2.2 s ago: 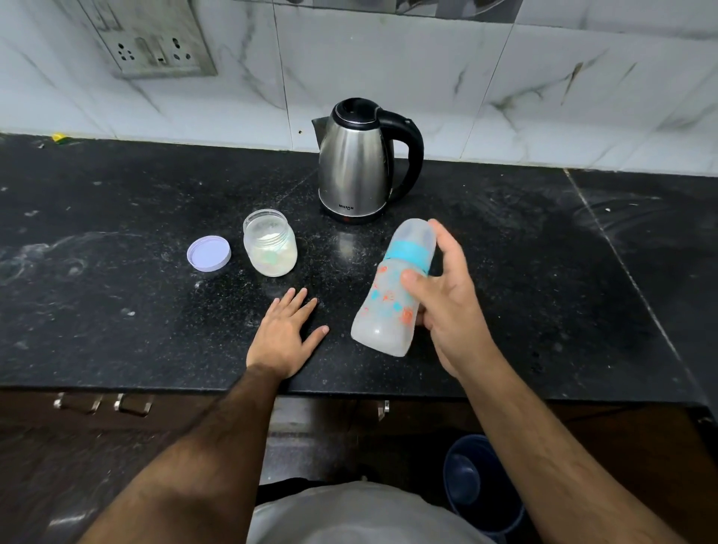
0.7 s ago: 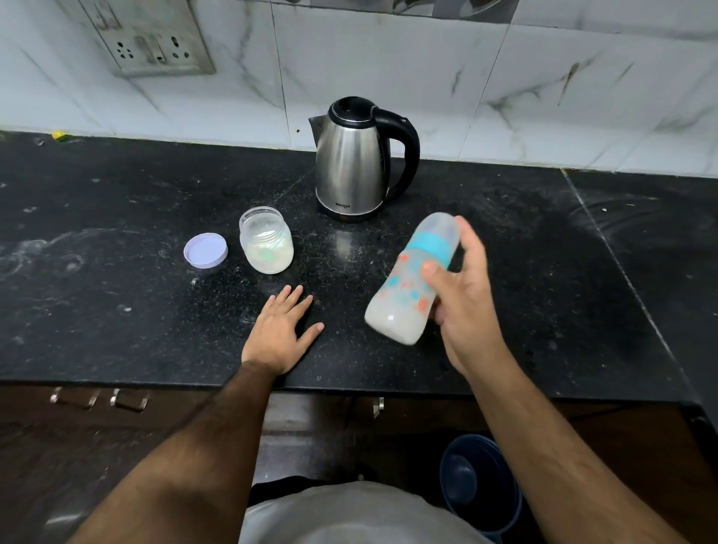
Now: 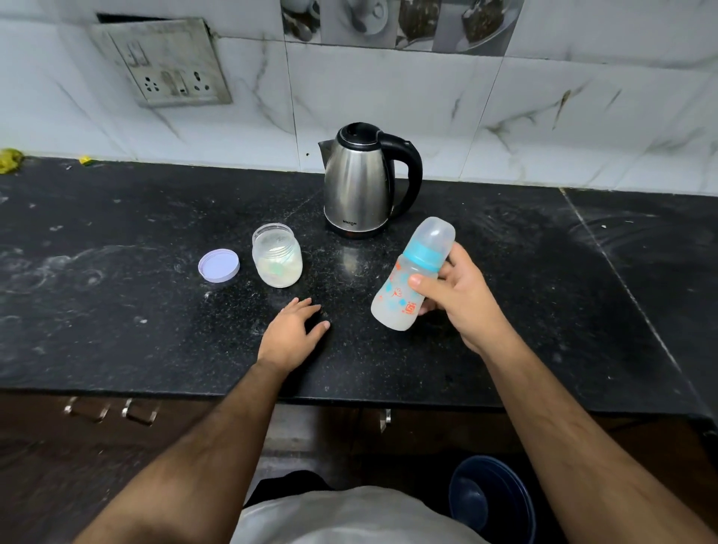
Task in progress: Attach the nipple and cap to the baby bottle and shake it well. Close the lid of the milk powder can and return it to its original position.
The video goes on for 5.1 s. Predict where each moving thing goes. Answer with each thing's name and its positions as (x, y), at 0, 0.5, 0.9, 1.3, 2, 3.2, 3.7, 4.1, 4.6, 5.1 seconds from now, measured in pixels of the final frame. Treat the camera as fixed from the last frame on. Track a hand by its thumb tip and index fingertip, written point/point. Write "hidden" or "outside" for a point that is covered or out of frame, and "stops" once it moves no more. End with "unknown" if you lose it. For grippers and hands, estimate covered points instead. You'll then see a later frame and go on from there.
baby bottle with blue collar: (412, 274) (391, 258) (371, 253) (378, 261) (388, 229) stops
clear milk powder jar: (277, 256) (277, 256) (277, 256) (277, 256) (277, 256) (277, 256) (277, 256) (277, 255) (283, 260) (293, 260)
round lavender lid: (219, 265) (219, 265) (219, 265) (219, 265) (219, 265) (219, 265) (219, 265) (222, 262) (231, 256) (270, 204)
left hand: (326, 322)/(318, 304) (367, 255)/(378, 247) (350, 252)/(361, 244) (361, 264)/(371, 253) (368, 243)/(385, 222) (322, 292)/(325, 267) (229, 283)/(230, 266) (235, 277)/(219, 239) (241, 264)/(230, 234) (267, 197)/(260, 196)
right hand: (408, 279)/(418, 246) (386, 268)/(393, 232) (366, 263)/(374, 229) (373, 276)/(380, 246) (390, 244)/(392, 216) (354, 287)/(355, 271) (274, 284)/(308, 250) (254, 280)/(293, 238) (263, 278)/(295, 247) (270, 266)/(304, 242)

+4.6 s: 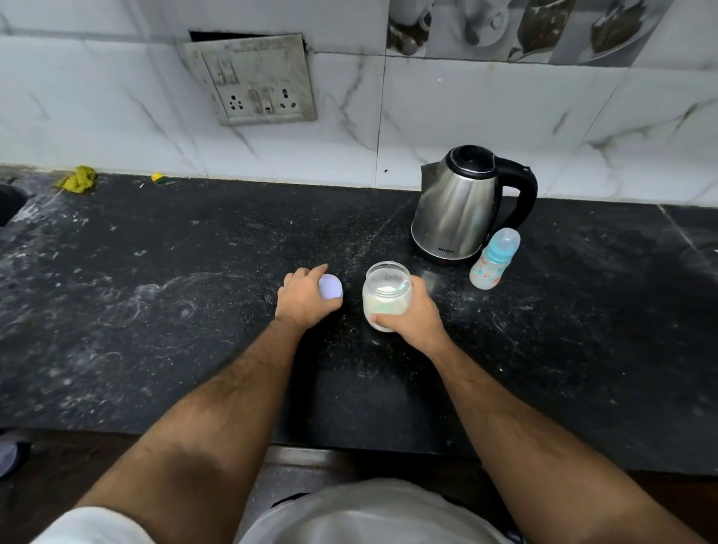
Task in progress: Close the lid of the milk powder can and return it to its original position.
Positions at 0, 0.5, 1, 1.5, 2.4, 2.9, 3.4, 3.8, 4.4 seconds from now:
clear milk powder jar: (387, 296) (409, 301) (414, 306) (414, 311) (440, 300) (424, 305) (425, 317) stops
round lavender lid: (325, 287) (386, 241) (413, 266) (417, 271) (441, 260) (439, 268) (436, 277) (434, 285) (428, 286)
left hand: (340, 298)/(323, 263) (392, 237)/(371, 230) (421, 241)/(431, 246) (436, 261)/(444, 261) (411, 260)/(410, 253) (462, 265)/(439, 273) (459, 279)/(447, 282) (452, 263)/(428, 253) (408, 300)/(413, 302)
right hand: (372, 318)/(399, 282) (395, 313)/(418, 280) (400, 318)/(422, 281) (398, 316)/(420, 286) (425, 301)/(441, 278) (404, 309)/(436, 277) (408, 326)/(422, 294) (405, 335)/(426, 298) (425, 333)/(431, 301)

